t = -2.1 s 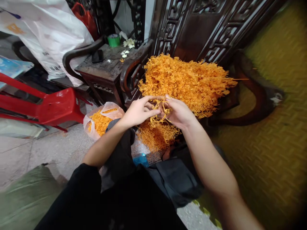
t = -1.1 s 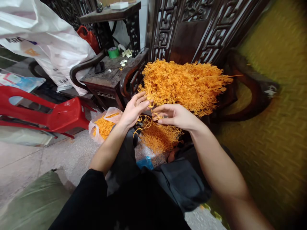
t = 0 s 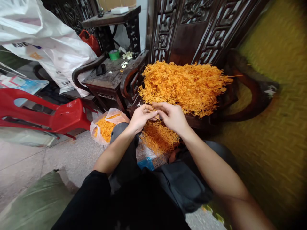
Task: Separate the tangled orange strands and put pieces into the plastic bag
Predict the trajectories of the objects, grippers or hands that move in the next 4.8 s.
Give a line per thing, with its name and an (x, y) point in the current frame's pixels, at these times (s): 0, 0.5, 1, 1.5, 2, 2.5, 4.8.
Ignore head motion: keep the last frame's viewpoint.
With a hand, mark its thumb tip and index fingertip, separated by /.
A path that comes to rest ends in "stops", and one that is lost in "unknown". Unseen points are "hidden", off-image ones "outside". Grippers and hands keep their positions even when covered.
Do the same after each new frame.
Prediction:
tangled orange strand: (154, 115) (154, 109) (154, 108) (155, 112) (139, 105) (156, 109) (165, 101)
left hand: (161, 112)/(153, 110) (154, 112)/(147, 111) (154, 112)/(148, 99) (157, 96)/(155, 104) (141, 91)/(139, 98) (153, 99)/(150, 99) unknown
right hand: (156, 111)/(150, 107) (167, 103)/(164, 95) (160, 107)/(161, 108) (167, 102)/(165, 103) (214, 77)/(205, 84) (172, 97)/(168, 96) (171, 92)/(173, 94)

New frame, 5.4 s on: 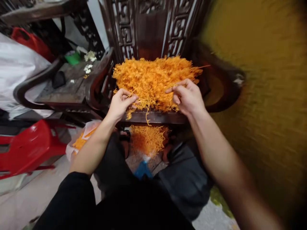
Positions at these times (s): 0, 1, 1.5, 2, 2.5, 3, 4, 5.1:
tangled orange strand: (139, 104) (125, 109) (123, 121) (129, 120) hidden hidden (155, 141) hidden
small orange strand piece: hidden hidden hidden (150, 120) (189, 114) (162, 120) (159, 113) hidden
left hand: (137, 101)/(129, 99) (125, 99)/(124, 100) (132, 105)/(131, 110) (136, 114)/(127, 119) unknown
right hand: (171, 93)/(176, 88) (132, 113)/(132, 105) (145, 127)/(148, 126) (144, 124)/(155, 125) (177, 108)/(187, 118) (160, 119)/(171, 125) (156, 106)/(159, 114) (64, 123)/(69, 129)

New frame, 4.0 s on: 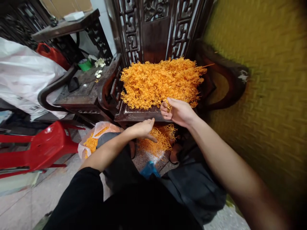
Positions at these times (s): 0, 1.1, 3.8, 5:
branched orange sprig: hidden hidden (194, 52) (147, 104)
left hand: (157, 136)/(154, 119) (79, 134)/(83, 137) (133, 72)/(131, 65) (151, 100)/(148, 98)
right hand: (164, 98)/(166, 107) (82, 116)/(85, 124) (174, 30)/(168, 34) (156, 84)/(157, 83)

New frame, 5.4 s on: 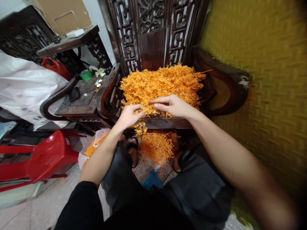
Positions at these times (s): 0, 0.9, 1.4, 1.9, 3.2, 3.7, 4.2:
branched orange sprig: (143, 118) (142, 121) (139, 133) (142, 129) (143, 123) (137, 120) (124, 119)
left hand: (146, 112)/(146, 111) (145, 113)/(144, 114) (147, 118)/(143, 121) (150, 121)/(149, 117) (143, 110)/(144, 107) (132, 104)/(129, 105) (120, 104)/(116, 104)
right hand: (153, 107)/(148, 103) (154, 109)/(157, 109) (177, 86)/(176, 85) (147, 123)/(144, 112) (146, 103)/(152, 111) (161, 99)/(158, 101) unknown

